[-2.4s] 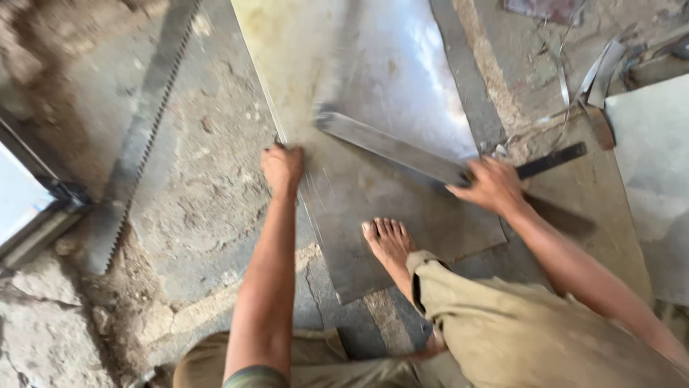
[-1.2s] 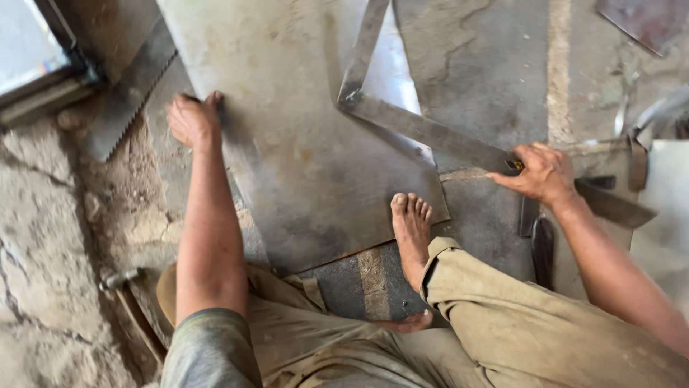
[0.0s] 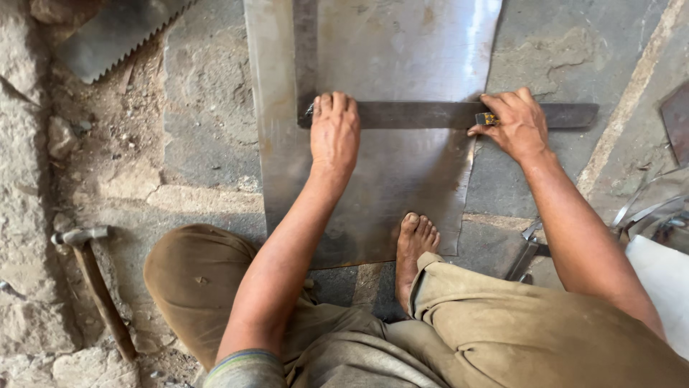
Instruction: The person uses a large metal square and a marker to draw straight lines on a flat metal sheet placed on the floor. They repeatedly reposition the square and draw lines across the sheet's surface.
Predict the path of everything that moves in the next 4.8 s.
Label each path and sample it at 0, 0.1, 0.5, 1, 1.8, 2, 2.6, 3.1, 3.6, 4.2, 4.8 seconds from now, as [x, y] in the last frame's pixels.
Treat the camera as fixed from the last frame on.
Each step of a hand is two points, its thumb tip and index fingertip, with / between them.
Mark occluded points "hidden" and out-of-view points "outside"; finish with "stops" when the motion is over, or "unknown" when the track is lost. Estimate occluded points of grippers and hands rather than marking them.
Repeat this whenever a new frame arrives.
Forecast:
large L-shaped metal square: [420, 114] [420, 116] [417, 119] [422, 123] [419, 125] [421, 125] [425, 126] [422, 127] [420, 127] stops
small yellow and black marking tool: [487, 119] [488, 120] [486, 121] [481, 126] [443, 148] [442, 144] [435, 158] [438, 180] [458, 149] [455, 150] [466, 150]
left hand: [346, 117]/[344, 94] [349, 119]/[346, 97] [349, 118]/[345, 99] [348, 116]/[346, 108] [332, 133]/[328, 112] [332, 133]/[327, 111] [338, 132]/[336, 110] [336, 135]/[333, 113] [334, 137]/[330, 115] stops
right hand: [473, 137]/[484, 98] [474, 138]/[485, 100] [472, 140]/[485, 105] [470, 141]/[482, 106] [445, 159]/[452, 144] [444, 154]/[447, 142] [438, 168]/[437, 159] [446, 181]/[442, 177] [460, 157]/[462, 146] [461, 162]/[460, 152] [465, 160]/[469, 148]

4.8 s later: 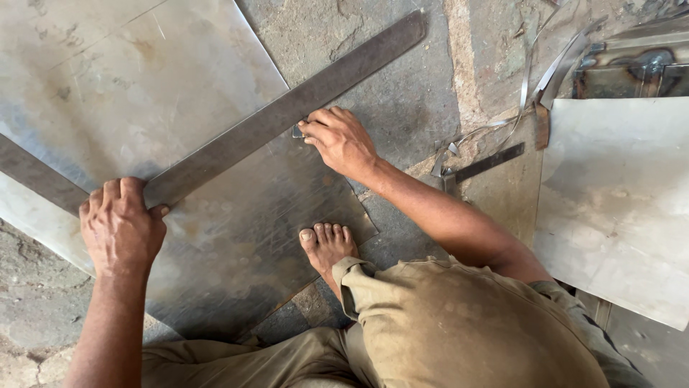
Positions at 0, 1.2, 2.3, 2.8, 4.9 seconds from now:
large L-shaped metal square: [250, 134] [254, 132] [254, 134] [252, 136] outside
small yellow and black marking tool: [299, 130] [309, 142] [317, 156] [311, 157] [418, 253]
left hand: [164, 207]/[138, 190] [164, 207]/[140, 198] [167, 209]/[142, 194] [170, 212]/[142, 195] outside
right hand: [306, 140]/[302, 126] [317, 151]/[314, 139] [323, 162]/[322, 155] [325, 169]/[319, 163] [395, 249]/[445, 240]

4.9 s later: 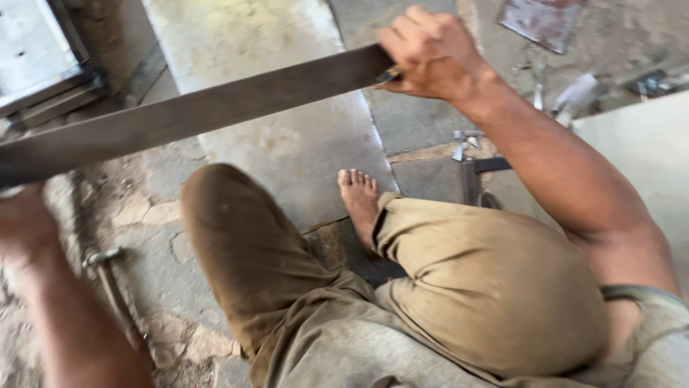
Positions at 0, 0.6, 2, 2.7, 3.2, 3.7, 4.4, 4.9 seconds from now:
large L-shaped metal square: [178, 119] [288, 132] [319, 162] [279, 149] [299, 155] [300, 151] [295, 143] [286, 143]
small yellow and black marking tool: [390, 74] [397, 98] [426, 113] [404, 110] [395, 114] [394, 113] [397, 100] [397, 98]
left hand: [40, 149]/outside [209, 178]/[185, 150] [274, 188]/[252, 175] [260, 189]/[236, 170] [246, 207]/[239, 218] [247, 202]/[237, 210] [261, 193]/[235, 182] [269, 170]/[239, 159]
right hand: [377, 76]/[401, 48] [396, 112]/[396, 79] [432, 115]/[425, 94] [406, 110]/[392, 88] [396, 119]/[387, 93] [393, 116]/[385, 92] [399, 106]/[391, 86] [397, 103]/[389, 85]

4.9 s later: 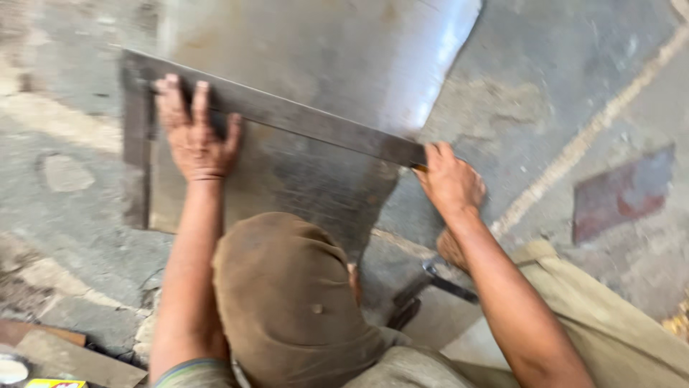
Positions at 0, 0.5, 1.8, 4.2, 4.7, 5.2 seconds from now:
large L-shaped metal square: [274, 112] [283, 108] [279, 106] [276, 119] [288, 110] [288, 113]
small yellow and black marking tool: [420, 168] [428, 164] [411, 162] hidden [371, 99] [393, 127]
left hand: [233, 116]/[201, 81] [246, 110]/[214, 75] [155, 89]/[148, 45] [211, 118]/[180, 83] [276, 113]/[240, 87] [284, 115]/[246, 88]
right hand: [416, 173]/[427, 147] [424, 169]/[435, 141] [412, 169]/[424, 142] [410, 176]/[419, 153] [374, 114]/[375, 102] [205, 73]/[169, 50]

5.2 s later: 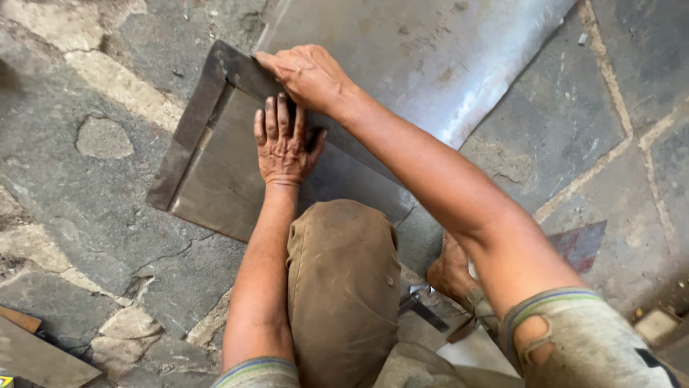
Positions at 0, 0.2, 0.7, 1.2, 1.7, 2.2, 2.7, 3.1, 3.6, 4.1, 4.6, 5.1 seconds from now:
large L-shaped metal square: [328, 129] [327, 126] [321, 137] [322, 136] [320, 137] [312, 128] [317, 126] [327, 128] [326, 132] [325, 125] [315, 111] [322, 107]
small yellow and black marking tool: [412, 162] [416, 171] [425, 195] [416, 192] [419, 194] [425, 196] [432, 196] [440, 168] [257, 60] [475, 190] hidden hidden
left hand: [323, 130]/[298, 99] [318, 132]/[296, 101] [279, 136]/[261, 97] [276, 127]/[251, 86] [271, 130]/[246, 91] [296, 128]/[271, 93] [307, 128]/[283, 93] [313, 127]/[289, 92] [321, 131]/[296, 97] [314, 129]/[291, 94] [277, 241]/[255, 232] [274, 240]/[262, 237]
right hand: [278, 78]/[255, 51] [389, 149]/[361, 124] [419, 214]/[436, 186] [413, 207]/[428, 186] [414, 207]/[429, 187] [419, 206]/[433, 186] [427, 207]/[440, 187] [430, 178]/[437, 163] [273, 77]/[246, 45] [486, 202]/[467, 187] [414, 194]/[432, 173] [421, 190]/[433, 158]

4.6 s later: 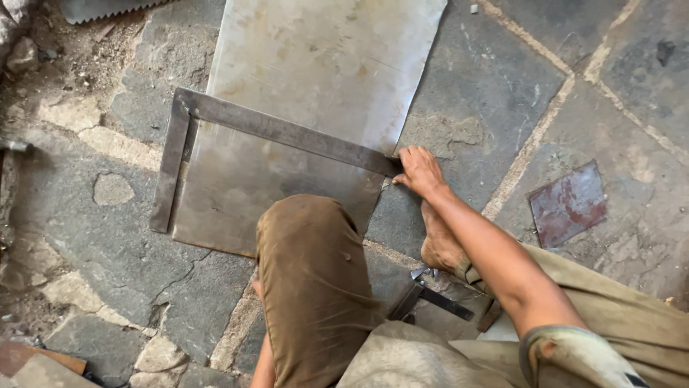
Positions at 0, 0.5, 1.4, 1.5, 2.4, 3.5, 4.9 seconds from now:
large L-shaped metal square: [285, 133] [287, 126] [254, 139] [243, 153] [254, 173] [247, 158] [262, 150]
small yellow and black marking tool: hidden hidden hidden [357, 195] [358, 217] [365, 213] [375, 202]
left hand: [278, 252]/[259, 249] [280, 256]/[270, 257] [199, 200]/[167, 191] [205, 154]/[174, 135] [176, 163]/[157, 159] [204, 158]/[177, 129] [267, 155]/[239, 133]
right hand: [393, 182]/[402, 158] [394, 174]/[397, 144] [355, 205]/[363, 178] [352, 213]/[358, 185] [363, 224]/[370, 198] [369, 208]/[374, 193] [374, 206]/[382, 188]

